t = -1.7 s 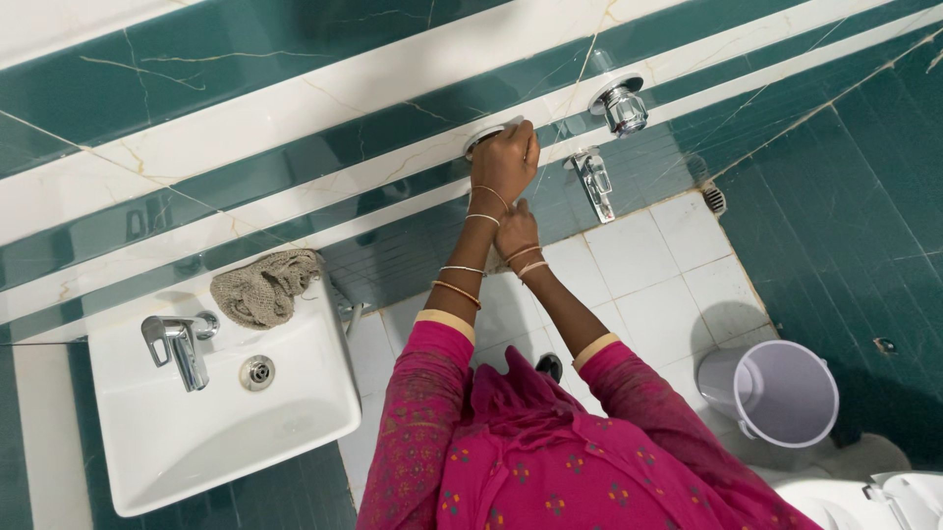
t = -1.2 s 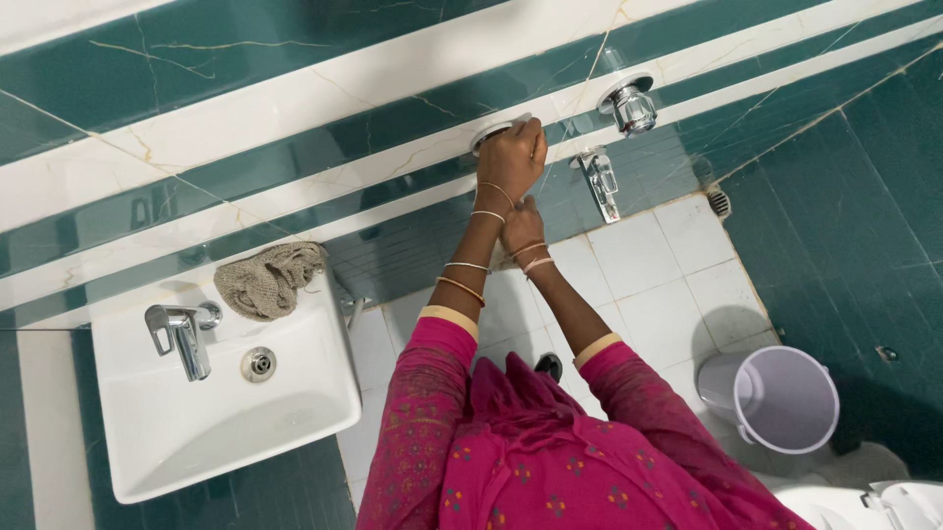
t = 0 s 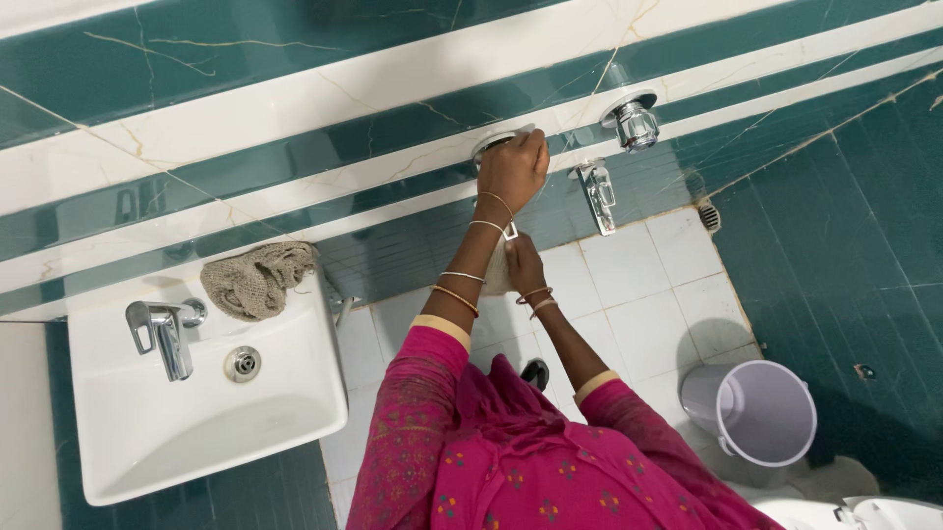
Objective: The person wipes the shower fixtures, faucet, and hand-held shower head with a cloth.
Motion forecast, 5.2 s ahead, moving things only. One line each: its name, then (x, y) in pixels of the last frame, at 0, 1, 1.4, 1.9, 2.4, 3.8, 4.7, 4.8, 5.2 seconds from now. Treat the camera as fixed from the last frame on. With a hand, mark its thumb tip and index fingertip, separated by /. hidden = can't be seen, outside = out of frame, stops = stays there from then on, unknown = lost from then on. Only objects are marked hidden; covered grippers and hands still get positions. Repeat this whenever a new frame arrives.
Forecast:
light beige knitted cloth: (498, 269) (532, 253) (533, 241) (512, 267) (516, 243) (537, 284) (502, 299) (489, 304) (515, 239)
right hand: (508, 242)/(506, 234) (552, 230)/(553, 215) (490, 226)/(497, 213) (524, 242)/(526, 226) (516, 205)/(515, 195) (554, 258)/(540, 253) (496, 289)/(500, 264) (479, 292)/(483, 270) (454, 228)/(459, 210)

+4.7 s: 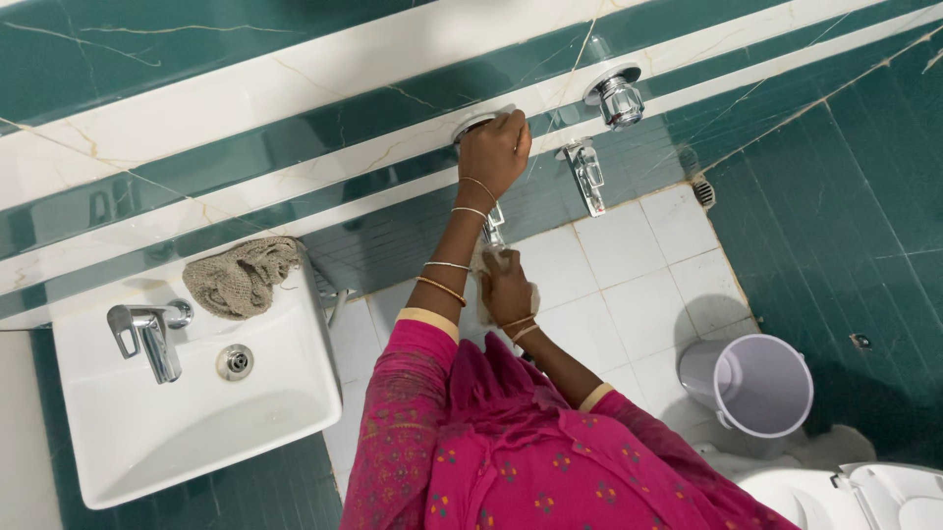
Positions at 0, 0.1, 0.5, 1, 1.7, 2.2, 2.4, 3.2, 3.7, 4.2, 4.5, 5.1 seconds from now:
light beige knitted cloth: (491, 286) (477, 292) (502, 225) (512, 243) (501, 241) (491, 243) (486, 244) (478, 146) (483, 160) (487, 169) (515, 161) (479, 178)
left hand: (525, 125)/(518, 130) (524, 125)/(519, 126) (521, 127)/(516, 129) (523, 124)/(517, 128) (523, 125)/(518, 130) (524, 124)/(519, 128) (525, 125)/(519, 127) (423, 278)/(431, 280) (385, 322)/(396, 322) (350, 323)/(361, 326) (384, 308)/(394, 311) (405, 308)/(417, 314)
right hand: (483, 276)/(486, 250) (467, 280)/(469, 257) (439, 216)/(444, 197) (448, 243)/(449, 225) (509, 215)/(514, 209) (482, 215)/(489, 198) (491, 236)/(489, 212) (454, 153)/(497, 128) (470, 172)/(461, 140) (495, 112)/(518, 137) (470, 150)/(482, 125) (493, 115)/(511, 147)

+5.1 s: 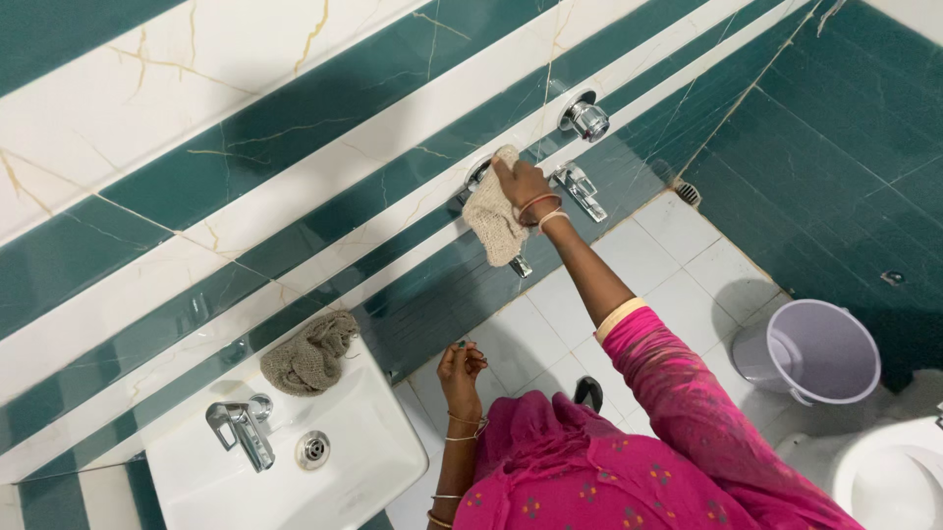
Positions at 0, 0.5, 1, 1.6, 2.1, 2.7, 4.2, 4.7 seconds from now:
light beige knitted cloth: (495, 215) (482, 196) (532, 237) (484, 196) (495, 185) (495, 234) (587, 109) (592, 180)
left hand: (463, 343)/(474, 346) (456, 350)/(468, 354) (489, 344)/(498, 348) (478, 345)/(489, 348) (489, 352)/(498, 353) (472, 356)/(481, 359) (494, 338)/(504, 339) (480, 348)/(490, 350)
right hand: (493, 160)/(514, 184) (476, 178)/(500, 164) (534, 181)/(526, 206) (478, 176)/(503, 166) (507, 168)/(517, 162) (519, 175)/(492, 192) (569, 136)/(579, 99) (620, 122)/(603, 143)

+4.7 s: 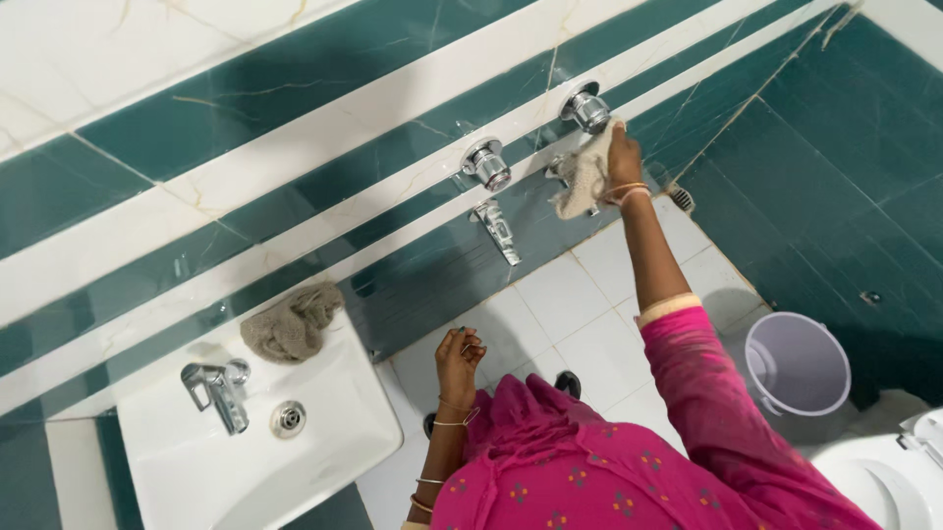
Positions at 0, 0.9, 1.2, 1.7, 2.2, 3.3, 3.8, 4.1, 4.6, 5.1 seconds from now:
light beige knitted cloth: (588, 175) (158, 389) (180, 398) (174, 377) (264, 440) outside outside outside outside outside
left hand: (462, 333)/(472, 335) (233, 472)/(244, 465) (205, 460)/(220, 455) (211, 391)/(166, 371) (336, 434)/(295, 408) outside outside outside outside outside
right hand: (620, 118)/(602, 139) (169, 404)/(150, 377) (207, 425)/(167, 406) (206, 391)/(182, 359) (301, 448)/(290, 418) outside outside outside outside outside

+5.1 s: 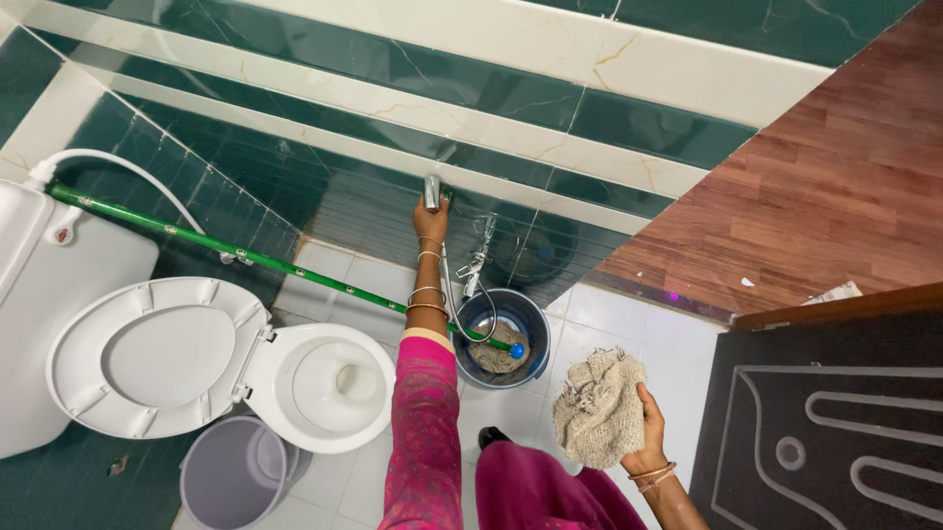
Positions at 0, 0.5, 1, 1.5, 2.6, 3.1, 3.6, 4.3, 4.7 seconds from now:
light beige knitted cloth: (600, 408) (625, 402) (625, 274) (593, 292) (547, 313) (550, 340) (586, 316) (610, 328) (618, 314)
chrome hand-held spray head: (432, 197) (398, 212) (517, 296) hidden (591, 343) (595, 346) (600, 348) (562, 326) (581, 335)
left hand: (447, 188)/(438, 184) (412, 211)/(418, 208) (532, 309)/(504, 297) (576, 302)/(552, 284) (576, 351)/(555, 325) (550, 341)/(534, 325) (591, 364)/(566, 325) (566, 335)/(547, 317) (588, 341)/(565, 331)
right hand: (640, 384)/(610, 370) (662, 372)/(625, 354) (670, 231)/(615, 237) (603, 320)/(589, 279) (535, 283)/(514, 288) (545, 334)/(530, 300) (569, 323)/(556, 301) (601, 345)/(592, 280) (595, 332)/(588, 278)

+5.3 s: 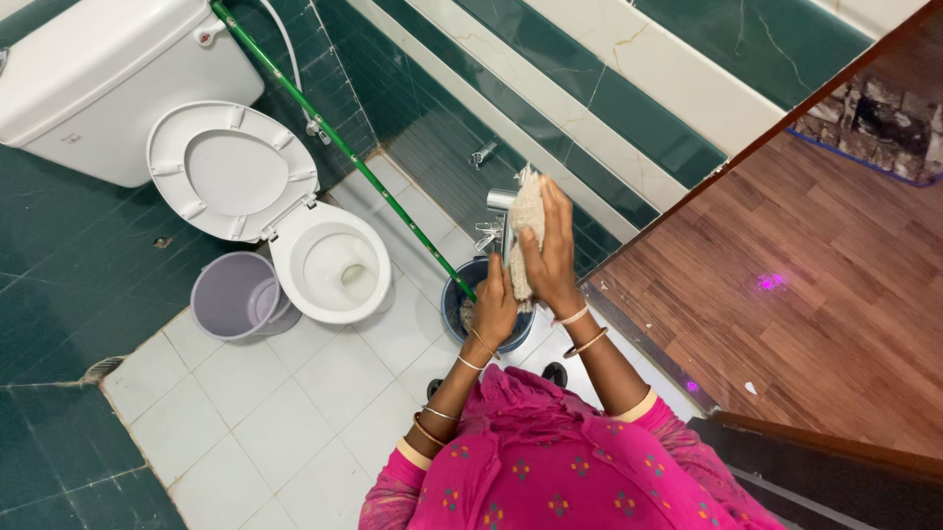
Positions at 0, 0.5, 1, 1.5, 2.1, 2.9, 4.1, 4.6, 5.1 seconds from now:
light beige knitted cloth: (526, 231) (513, 252) (525, 217) (531, 230) (539, 234) (537, 253) (555, 293) (531, 282) (530, 288)
chrome hand-held spray head: (505, 225) (488, 224) (512, 237) (518, 246) (524, 251) (525, 257) (515, 231) (509, 220) (496, 217)
left hand: (508, 274)/(504, 259) (494, 262)/(494, 243) (515, 265)/(508, 253) (520, 272)/(511, 257) (526, 274)/(516, 259) (528, 274)/(517, 264) (504, 264)/(516, 258) (496, 259)/(518, 262) (495, 250)/(514, 241)
right hand: (526, 227)/(545, 181) (514, 250)/(518, 213) (520, 233)/(525, 200) (525, 235)/(530, 210) (537, 242)/(540, 215) (536, 256)/(535, 231) (551, 274)/(550, 264) (526, 281)/(528, 261) (526, 291)/(530, 266)

